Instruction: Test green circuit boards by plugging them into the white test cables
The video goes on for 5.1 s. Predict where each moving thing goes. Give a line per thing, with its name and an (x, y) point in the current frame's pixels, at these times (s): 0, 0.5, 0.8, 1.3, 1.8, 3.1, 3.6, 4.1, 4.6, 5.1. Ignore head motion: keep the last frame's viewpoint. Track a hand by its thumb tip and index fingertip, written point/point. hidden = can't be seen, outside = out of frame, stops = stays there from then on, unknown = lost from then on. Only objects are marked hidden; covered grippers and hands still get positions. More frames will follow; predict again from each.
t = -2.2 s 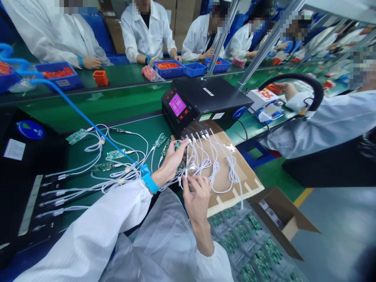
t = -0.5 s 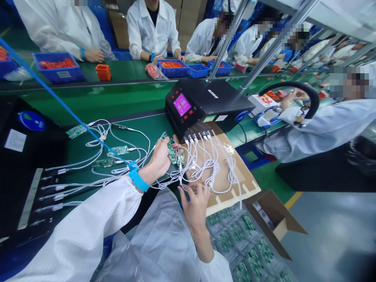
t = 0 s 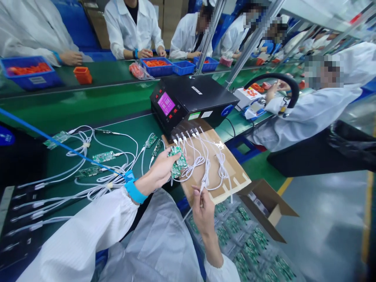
green circuit board: (180, 162) (189, 164) (188, 164) (187, 165) (185, 165) (190, 165) (195, 164) (188, 177) (193, 178) (193, 178)
green circuit board: (175, 167) (183, 172) (182, 172) (181, 174) (180, 176) (189, 173) (193, 175) (192, 178) (190, 183) (190, 186)
white test cable: (204, 177) (204, 176) (204, 177) (204, 177) (204, 178) (205, 181) (200, 179) (198, 184) (195, 193) (193, 195)
left hand: (183, 153)/(182, 149) (193, 155)/(191, 154) (193, 156)/(190, 153) (191, 157)/(188, 154) (191, 157)/(186, 154) (187, 157)/(190, 151) (192, 156)/(193, 154) unknown
right hand: (194, 191)/(191, 187) (188, 186)/(182, 187) (188, 186)/(182, 188) (188, 186)/(182, 188) (187, 186)/(183, 189) (200, 218)/(187, 214) unknown

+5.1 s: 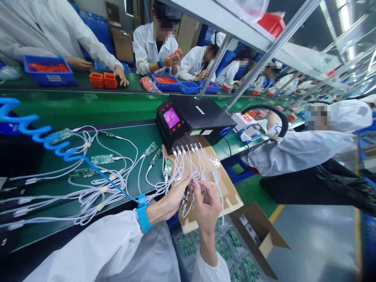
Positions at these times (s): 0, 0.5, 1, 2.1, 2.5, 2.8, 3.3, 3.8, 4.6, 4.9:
green circuit board: (189, 192) (190, 193) (190, 195) (180, 185) (198, 179) hidden hidden hidden (192, 178) (192, 178)
green circuit board: (185, 200) (185, 201) (185, 203) (179, 188) (199, 172) (210, 174) (214, 175) (214, 175) (214, 165) (216, 174)
white test cable: (188, 209) (188, 210) (187, 212) (198, 192) (202, 192) (207, 192) (212, 194) (212, 194) hidden hidden
white test cable: (216, 178) (216, 178) (216, 178) (216, 178) (223, 183) (227, 183) (232, 184) stops
left hand: (197, 175)/(195, 183) (197, 176)/(198, 184) (199, 175)/(198, 187) (186, 169)/(189, 165) (202, 158)/(207, 158) (211, 155)/(215, 156) (215, 154)/(218, 157) (215, 154)/(217, 158) (221, 160)/(223, 163) (211, 159)/(224, 164)
right hand: (196, 185)/(194, 182) (195, 186)/(192, 183) (195, 186)/(192, 184) (201, 197)/(201, 194) (213, 198)/(210, 195) (214, 195)/(209, 193) (213, 193)/(209, 192) (212, 192)/(208, 192) (217, 194)/(211, 192) (227, 217)/(229, 215)

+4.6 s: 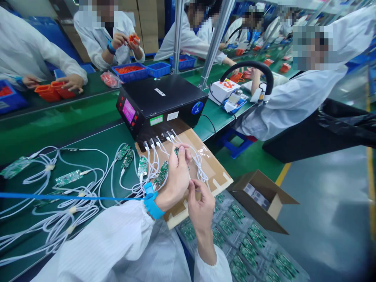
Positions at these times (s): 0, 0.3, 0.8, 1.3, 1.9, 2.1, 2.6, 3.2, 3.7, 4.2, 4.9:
green circuit board: (179, 154) (185, 162) (194, 169) (195, 170) (198, 169) (198, 170) (201, 168) (202, 168) (197, 163) (182, 170) (132, 191)
white test cable: (200, 168) (199, 170) (203, 174) (202, 177) (203, 177) (203, 176) (203, 176) (203, 177) (200, 178) (193, 182) (134, 216)
left hand: (185, 146)/(188, 149) (177, 147)/(190, 149) (193, 157)/(197, 157) (196, 160)/(198, 159) (200, 159)/(199, 158) (201, 158)/(199, 159) (203, 159)/(199, 158) (206, 160)/(199, 158) (204, 156)/(198, 157) (166, 152)/(161, 148) (115, 246)/(135, 223)
right hand: (191, 183)/(186, 182) (213, 200)/(218, 197) (218, 175)/(212, 166) (203, 167)/(197, 163) (205, 167)/(196, 162) (205, 166)/(196, 161) (204, 167)/(200, 162) (206, 166)/(203, 166) (203, 162)/(202, 162) (190, 157)/(189, 158) (138, 114)/(143, 99)

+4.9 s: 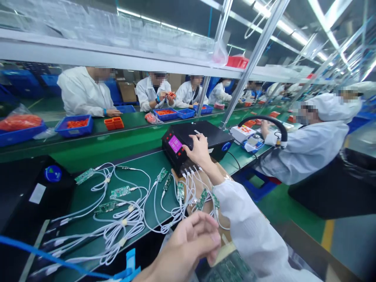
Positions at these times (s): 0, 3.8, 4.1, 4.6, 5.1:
left hand: (222, 234)/(215, 229) outside outside outside outside

